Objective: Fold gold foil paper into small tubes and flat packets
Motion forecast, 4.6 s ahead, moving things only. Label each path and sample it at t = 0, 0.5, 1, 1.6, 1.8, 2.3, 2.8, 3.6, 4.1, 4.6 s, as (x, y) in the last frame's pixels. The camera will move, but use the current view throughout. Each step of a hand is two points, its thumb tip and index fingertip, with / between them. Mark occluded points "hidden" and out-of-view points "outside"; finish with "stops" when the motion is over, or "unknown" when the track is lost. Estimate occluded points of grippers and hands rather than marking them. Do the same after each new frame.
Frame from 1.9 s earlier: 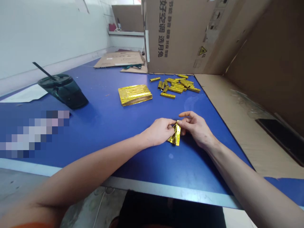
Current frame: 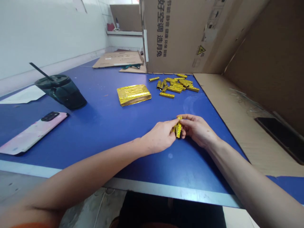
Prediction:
folded gold foil tube: (178, 128) (176, 124) (171, 120) (174, 118) (175, 116) (176, 114) (173, 121) (174, 117) (175, 120) (173, 127)
left hand: (174, 132)/(185, 129) (173, 131)/(182, 119) (170, 128)/(176, 116) (173, 128)/(177, 114) (176, 128)/(177, 109) (173, 123)/(174, 108) (171, 119)/(169, 113) (172, 116)/(170, 113) (170, 120)/(172, 119) (171, 123)/(174, 122)
right hand: (179, 121)/(178, 118) (179, 119)/(182, 114) (173, 127)/(172, 118) (174, 126)/(169, 121) (175, 124)/(177, 112) (172, 125)/(175, 109) (178, 123)/(175, 118) (182, 116)/(181, 119) (186, 114)/(187, 117) (182, 118)/(183, 120)

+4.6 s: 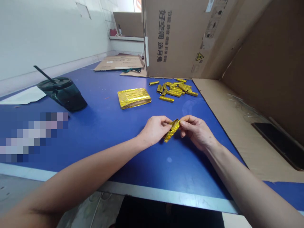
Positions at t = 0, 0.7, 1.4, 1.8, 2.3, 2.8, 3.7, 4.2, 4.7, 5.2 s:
folded gold foil tube: (172, 130) (177, 129) (178, 127) (177, 127) (179, 126) (178, 126) (174, 126) (178, 121) stops
left hand: (170, 127)/(174, 126) (173, 131)/(183, 128) (172, 133)/(185, 126) (173, 131)/(182, 125) (173, 134)/(184, 125) (172, 128)/(181, 124) (178, 126)/(179, 122) (173, 120)/(172, 119) (171, 120)/(167, 121) (169, 121)/(168, 119)
right hand: (181, 122)/(182, 124) (182, 120)/(184, 123) (182, 119)/(183, 120) (177, 126)/(178, 118) (178, 125)/(180, 119) (177, 125)/(179, 117) (181, 120)/(182, 116) (180, 121)/(181, 117) (175, 126)/(176, 121) (177, 123)/(175, 121)

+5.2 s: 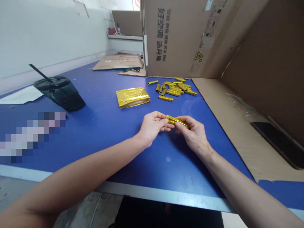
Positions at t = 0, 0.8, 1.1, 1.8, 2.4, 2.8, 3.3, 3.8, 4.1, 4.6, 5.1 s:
folded gold foil tube: (176, 122) (176, 126) (172, 127) (172, 129) (174, 126) (172, 122) (173, 123) (174, 124) (173, 125) (171, 121) (171, 125)
left hand: (168, 120)/(166, 118) (170, 126)/(167, 126) (168, 124)/(170, 122) (166, 127)/(168, 126) (167, 122)/(167, 121) (169, 119)/(166, 118) (168, 121)/(167, 119) (168, 123)/(168, 122) (168, 124)/(169, 124) (166, 118)/(164, 118) (172, 125)/(172, 121)
right hand: (176, 123)/(174, 120) (172, 126)/(177, 128) (174, 126)/(175, 130) (175, 127)/(174, 130) (171, 127)/(171, 124) (178, 121)/(178, 119) (181, 122)/(179, 120) (180, 122)/(181, 120) (179, 123)/(181, 121) (177, 121)/(176, 118) (174, 125)/(175, 122)

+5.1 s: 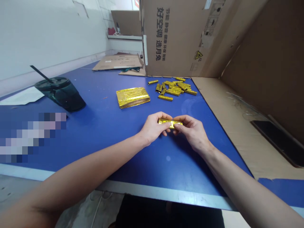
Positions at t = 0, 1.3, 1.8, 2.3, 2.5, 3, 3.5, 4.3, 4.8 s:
folded gold foil tube: (171, 124) (172, 123) (172, 125) (171, 125) (171, 125) (173, 124) (172, 122) (172, 120) (173, 117)
left hand: (172, 124)/(172, 120) (173, 120)/(170, 120) (174, 121)/(172, 121) (173, 120)/(169, 122) (174, 121)/(171, 121) (173, 122)/(171, 122) (172, 119)/(168, 117) (168, 113)/(167, 116) (167, 113)/(164, 118)
right hand: (174, 124)/(175, 121) (177, 120)/(176, 121) (177, 121)/(176, 123) (176, 122)/(176, 122) (176, 121)/(176, 121) (178, 119)/(178, 122) (178, 120)/(180, 116) (181, 117)/(180, 116) (180, 120)/(179, 114)

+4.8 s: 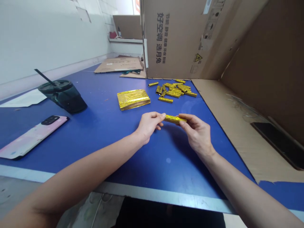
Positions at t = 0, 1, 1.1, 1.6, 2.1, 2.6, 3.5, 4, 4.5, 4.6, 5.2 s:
folded gold foil tube: (173, 119) (172, 119) (172, 120) (173, 125) (172, 127) (172, 126) (171, 128) (171, 123) (171, 122) (172, 124) (170, 127)
left hand: (167, 115)/(164, 120) (172, 123)/(169, 112) (172, 122)/(171, 117) (173, 121)/(172, 120) (174, 124)/(172, 124) (169, 120)/(168, 121) (170, 122)/(170, 124) (166, 117)/(164, 119) (167, 116)/(166, 118) (169, 121)/(168, 117) (171, 122)/(170, 123)
right hand: (180, 122)/(179, 116) (182, 118)/(183, 122) (182, 118)/(183, 121) (176, 123)/(175, 121) (174, 124)/(173, 126) (178, 121)/(179, 122) (175, 124)/(175, 126) (180, 119)/(179, 119) (178, 120)/(179, 122) (177, 121)/(178, 121) (173, 125)/(170, 123)

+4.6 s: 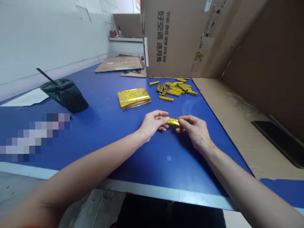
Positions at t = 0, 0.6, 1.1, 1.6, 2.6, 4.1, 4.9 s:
folded gold foil tube: (173, 122) (170, 125) (170, 122) (173, 118) (169, 107) (166, 95) (166, 95)
gold foil sheet with tan paper back: (134, 96) (134, 96) (134, 96) (134, 96) (134, 96) (132, 95) (166, 145)
left hand: (170, 119)/(168, 115) (172, 120)/(171, 121) (168, 115)/(166, 117) (168, 117)/(167, 115) (164, 109)/(168, 108) (142, 104)/(139, 106) (171, 124)/(169, 128)
right hand: (178, 119)/(179, 119) (174, 124)/(171, 122) (176, 121)/(175, 119) (179, 118)/(179, 117) (180, 118)/(179, 120) (180, 120)/(179, 121) (191, 112)/(191, 111)

